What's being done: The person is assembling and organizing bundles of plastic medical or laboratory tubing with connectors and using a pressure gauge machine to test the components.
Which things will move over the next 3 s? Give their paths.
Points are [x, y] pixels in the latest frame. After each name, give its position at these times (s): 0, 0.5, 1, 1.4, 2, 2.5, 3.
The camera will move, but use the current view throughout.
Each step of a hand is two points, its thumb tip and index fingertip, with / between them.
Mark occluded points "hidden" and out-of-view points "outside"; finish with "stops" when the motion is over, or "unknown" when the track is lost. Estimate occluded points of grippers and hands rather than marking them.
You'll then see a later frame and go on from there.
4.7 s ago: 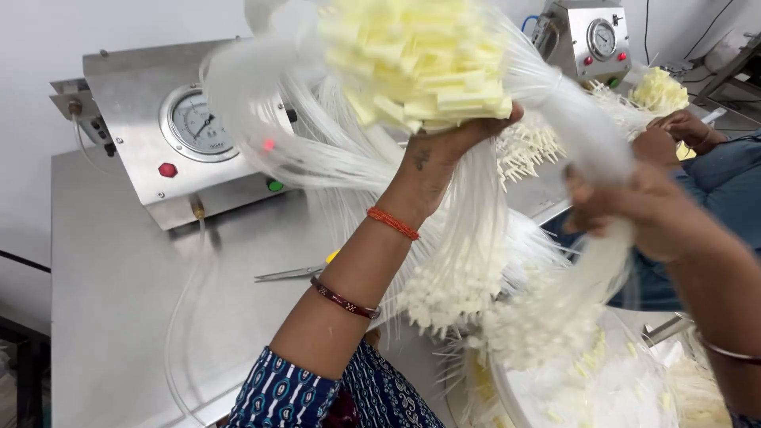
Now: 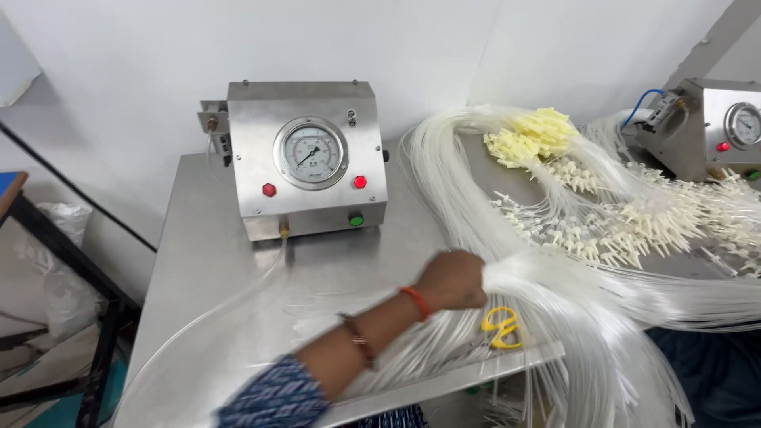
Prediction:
bundle of clear tubing with white and yellow connectors: [559, 297] [360, 193] outside [467, 161] [454, 229] [440, 265] [430, 268]
left hand: [473, 298]/[471, 287] outside outside [168, 226]/[169, 234] [218, 284]/[195, 247] [233, 275]/[201, 237] [381, 343]/[379, 267]

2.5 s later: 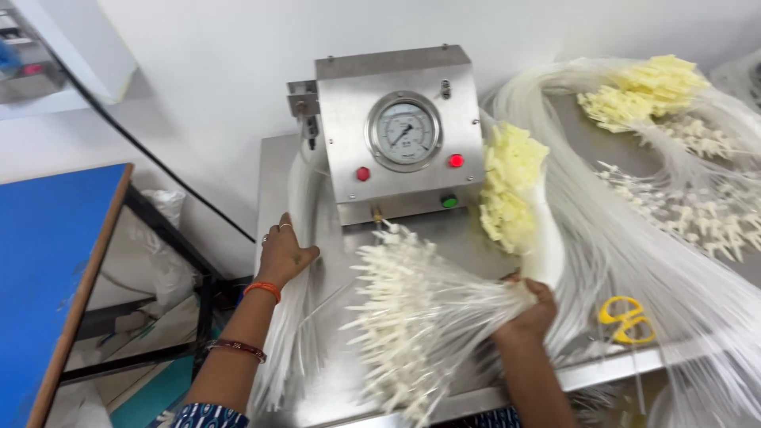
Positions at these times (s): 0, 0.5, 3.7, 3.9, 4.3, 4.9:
bundle of clear tubing with white and yellow connectors: [535, 244] [526, 248] [520, 249] [490, 276] [537, 215] [534, 216]
yellow-handled scissors: [628, 327] [628, 327] hidden [735, 348] [599, 267] [573, 250]
left hand: [317, 255]/[284, 216] [481, 332]/[474, 249] [736, 396]/[715, 362] [568, 226]/[553, 206] [553, 229]/[524, 210] [550, 238]/[526, 213]
right hand: [527, 280]/[522, 269] [509, 282]/[499, 272] unknown

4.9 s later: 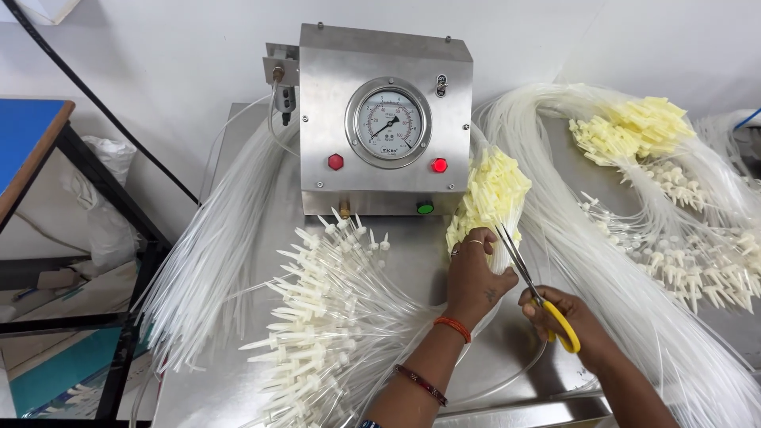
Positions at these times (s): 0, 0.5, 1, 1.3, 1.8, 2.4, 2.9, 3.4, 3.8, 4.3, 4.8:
bundle of clear tubing with white and yellow connectors: [499, 244] [502, 249] [511, 247] [494, 268] [485, 263] [494, 257] [496, 260] [497, 259] [496, 258] [477, 275] [477, 275]
yellow-handled scissors: [535, 295] [536, 294] [562, 316] [598, 331] [712, 332] [512, 347] [507, 356] [488, 326] [490, 317] [651, 314] [680, 272]
left hand: [511, 271]/[492, 241] [505, 248]/[498, 242] [504, 249]/[500, 244] [462, 231]/[468, 233] [455, 261]/[462, 257] [467, 263]/[459, 263] [471, 257]/[466, 260] [470, 253]/[465, 255] [472, 257]/[467, 255] [439, 239]/[439, 241] [458, 274]/[466, 278]
right hand: [527, 305]/[522, 308] [518, 303]/[523, 310] [529, 313]/[531, 313] [595, 344]/[593, 310] [648, 310]/[655, 311] [514, 320]/[496, 347] [523, 328]/[510, 362] [497, 310]/[491, 335] [488, 303]/[500, 326] [630, 302]/[633, 283] [673, 275]/[675, 266]

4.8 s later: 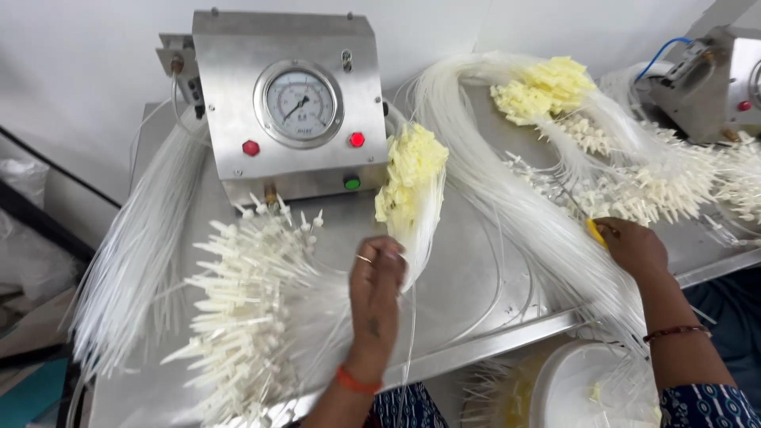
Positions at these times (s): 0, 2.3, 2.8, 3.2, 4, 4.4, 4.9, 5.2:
bundle of clear tubing with white and yellow connectors: [410, 244] [410, 244] [414, 273] [416, 310] [445, 280] [434, 273] [399, 292] [388, 297]
left hand: [390, 249]/[400, 252] [496, 410]/[450, 344] [376, 302]/[378, 251] [347, 321]/[382, 290] [424, 303]/[423, 268] [402, 315]/[395, 300] [307, 335]/[310, 320] [287, 346]/[285, 329]
right hand: [598, 230]/[599, 221] [591, 359]/[579, 354] [390, 241]/[397, 239] [425, 336]/[412, 283] [465, 278]/[436, 255] [446, 301]/[400, 251] [393, 294]/[391, 263] [381, 286]/[387, 265]

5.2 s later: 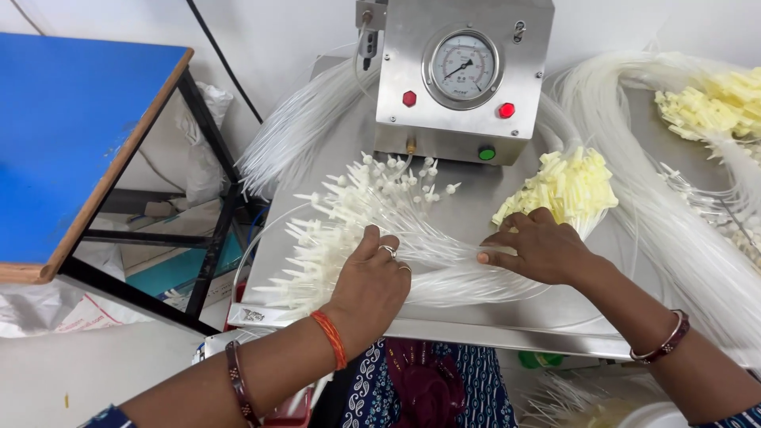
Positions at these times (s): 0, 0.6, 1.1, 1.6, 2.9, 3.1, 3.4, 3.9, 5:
bundle of clear tubing with white and yellow connectors: [487, 273] [494, 291] [492, 270] [498, 285] [497, 288] [498, 286] [493, 289] [496, 292] [501, 273]
left hand: [386, 290]/[386, 276] [389, 322]/[387, 310] [407, 245]/[413, 212] [435, 275]/[442, 250] [491, 209]/[485, 212] [478, 231]/[469, 226] [467, 229]/[454, 223] [522, 194]/[523, 194] [453, 217]/[457, 214]
right hand: [480, 263]/[488, 246] [479, 272]/[488, 244] [499, 255]/[491, 244] [508, 273]/[504, 248] [509, 283]/[512, 256] [510, 284]/[513, 257] [508, 285]/[515, 263] [508, 284]/[511, 264] [515, 301]/[525, 258]

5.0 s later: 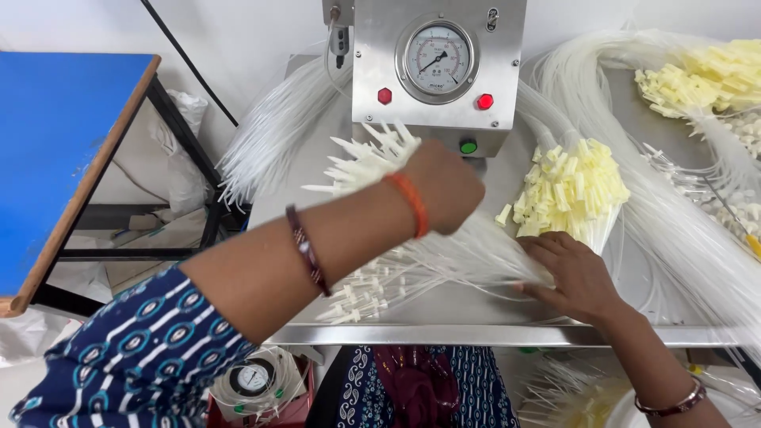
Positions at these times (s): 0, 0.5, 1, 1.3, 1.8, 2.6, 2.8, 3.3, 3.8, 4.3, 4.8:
bundle of clear tubing with white and yellow connectors: [499, 259] [505, 274] [506, 256] [513, 271] [509, 260] [509, 274] [510, 280] [502, 280] [549, 244] [519, 270] [519, 279]
clear pressure test hose: [263, 234] [263, 234] [263, 234] [263, 234] [263, 234] [263, 234] [268, 241] [317, 368] [285, 272] [275, 369] [271, 357]
left hand: [447, 205]/[451, 202] [463, 269]/[452, 238] [483, 203]/[484, 205] [444, 230]/[450, 221] [460, 213]/[462, 196] [372, 271]/[385, 221] [277, 268]/[264, 224] [323, 341]/[344, 319] [491, 265]/[499, 249] [489, 251]/[495, 233] [442, 214]/[442, 211]
right hand: [515, 287]/[522, 242] [524, 278]/[514, 254] [523, 282]/[532, 246] [525, 300]/[520, 252] [540, 298]/[531, 246] [539, 313]/[535, 248] [506, 311]/[516, 252] [492, 312]/[500, 254] [527, 274]/[516, 261] [509, 304]/[519, 257] [517, 304]/[535, 266]

